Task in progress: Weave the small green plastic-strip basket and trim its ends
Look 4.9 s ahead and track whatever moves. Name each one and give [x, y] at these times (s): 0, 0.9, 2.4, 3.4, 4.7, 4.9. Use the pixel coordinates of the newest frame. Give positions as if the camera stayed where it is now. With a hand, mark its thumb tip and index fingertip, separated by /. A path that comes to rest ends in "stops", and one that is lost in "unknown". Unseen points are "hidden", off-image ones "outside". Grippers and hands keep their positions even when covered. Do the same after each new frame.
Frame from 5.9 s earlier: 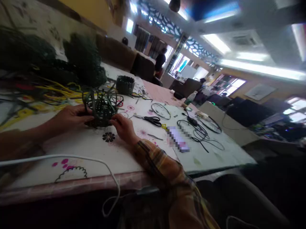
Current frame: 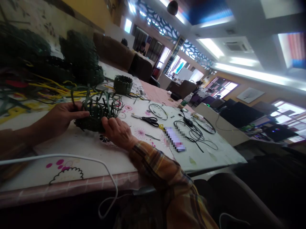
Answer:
small green plastic-strip basket with loose ends: [95, 117] [99, 115] [104, 117] stops
left hand: [91, 113]/[83, 114] [97, 122]/[98, 113] [100, 127]/[101, 125] [103, 123]/[103, 122] [99, 117]/[99, 118] [100, 118]/[99, 118]
right hand: [99, 131]/[102, 120] [99, 130]/[100, 117] [116, 117]/[112, 118] [116, 114]/[121, 123] [125, 116]/[119, 122] [126, 119]/[119, 124]

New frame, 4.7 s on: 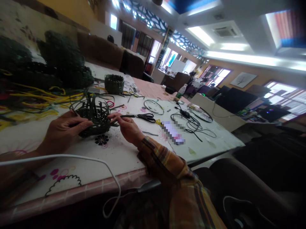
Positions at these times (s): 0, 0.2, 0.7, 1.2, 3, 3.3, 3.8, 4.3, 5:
left hand: [90, 121]/[90, 122] [91, 122]/[91, 122] [95, 126]/[89, 128] [90, 123]/[85, 127] [89, 119]/[82, 128] [91, 123]/[91, 123] [98, 128]/[97, 128] [92, 119]/[94, 126] [94, 128]/[93, 128]
right hand: [116, 116]/[112, 123] [118, 119]/[112, 125] [115, 120]/[111, 126] [116, 122]/[112, 127] [112, 125]/[106, 129] [110, 119]/[107, 125] [105, 116]/[105, 121] [101, 110]/[110, 119] [100, 144]/[98, 131]

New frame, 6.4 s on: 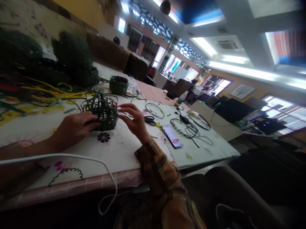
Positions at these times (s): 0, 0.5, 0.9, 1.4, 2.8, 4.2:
small green plastic-strip basket with loose ends: [103, 115] [104, 114] [108, 116] [109, 117] [110, 119] [109, 120]
left hand: [100, 122]/[99, 124] [102, 119]/[101, 120] [106, 119]/[105, 120] [108, 123]/[107, 124] stops
right hand: [117, 115]/[117, 113] [111, 116]/[110, 112] [117, 114]/[112, 110] [111, 118]/[111, 121] [116, 109]/[119, 115] [112, 113]/[114, 112]

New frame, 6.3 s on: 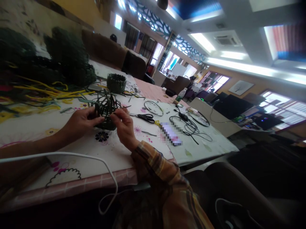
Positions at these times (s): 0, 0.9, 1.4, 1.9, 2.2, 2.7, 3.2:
right hand: [110, 113]/[111, 118] [107, 114]/[111, 119] [108, 118]/[106, 118] [113, 127]/[109, 121] [114, 127]/[108, 122] [113, 122]/[113, 124] [111, 125]/[111, 115]

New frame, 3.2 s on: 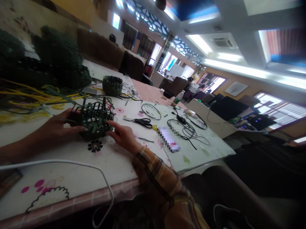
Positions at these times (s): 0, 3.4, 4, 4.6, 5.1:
small green plastic-strip basket with loose ends: [95, 123] [101, 131] [103, 129] [108, 127] [110, 129]
left hand: [86, 126]/[81, 118] [90, 129]/[78, 113] [95, 139]/[95, 130] [101, 137]/[100, 133] [107, 135]/[105, 132]
right hand: [105, 133]/[106, 122] [111, 137]/[114, 123] [113, 133]/[114, 121] [117, 132]/[116, 120] [117, 131]/[117, 122]

